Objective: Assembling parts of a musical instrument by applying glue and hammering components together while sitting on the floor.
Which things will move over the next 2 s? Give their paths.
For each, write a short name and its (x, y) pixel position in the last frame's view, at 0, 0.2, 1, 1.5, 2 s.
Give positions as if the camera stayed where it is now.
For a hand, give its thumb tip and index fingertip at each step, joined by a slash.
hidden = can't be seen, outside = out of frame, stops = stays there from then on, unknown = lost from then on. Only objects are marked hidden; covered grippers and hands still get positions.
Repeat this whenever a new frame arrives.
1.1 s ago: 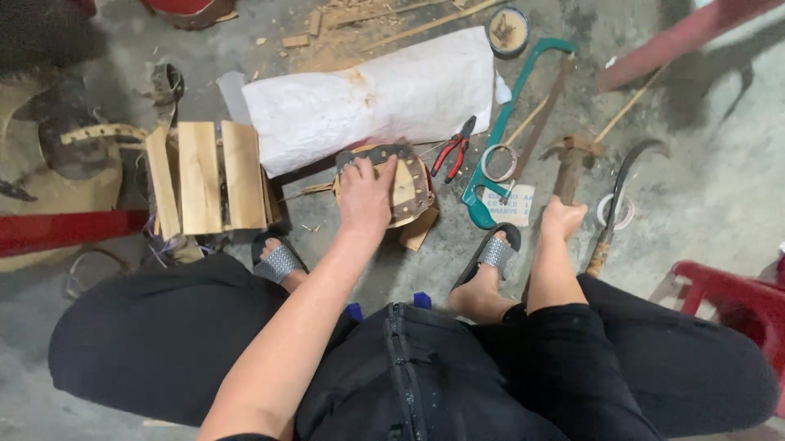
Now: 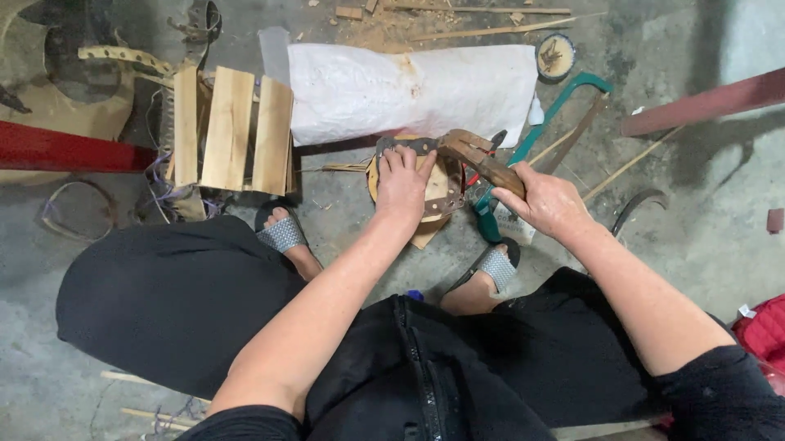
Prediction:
left hand: (419, 181)/(431, 152) (419, 182)/(432, 154) (417, 178)/(431, 155) (450, 201)/(428, 154) (449, 204)/(429, 151)

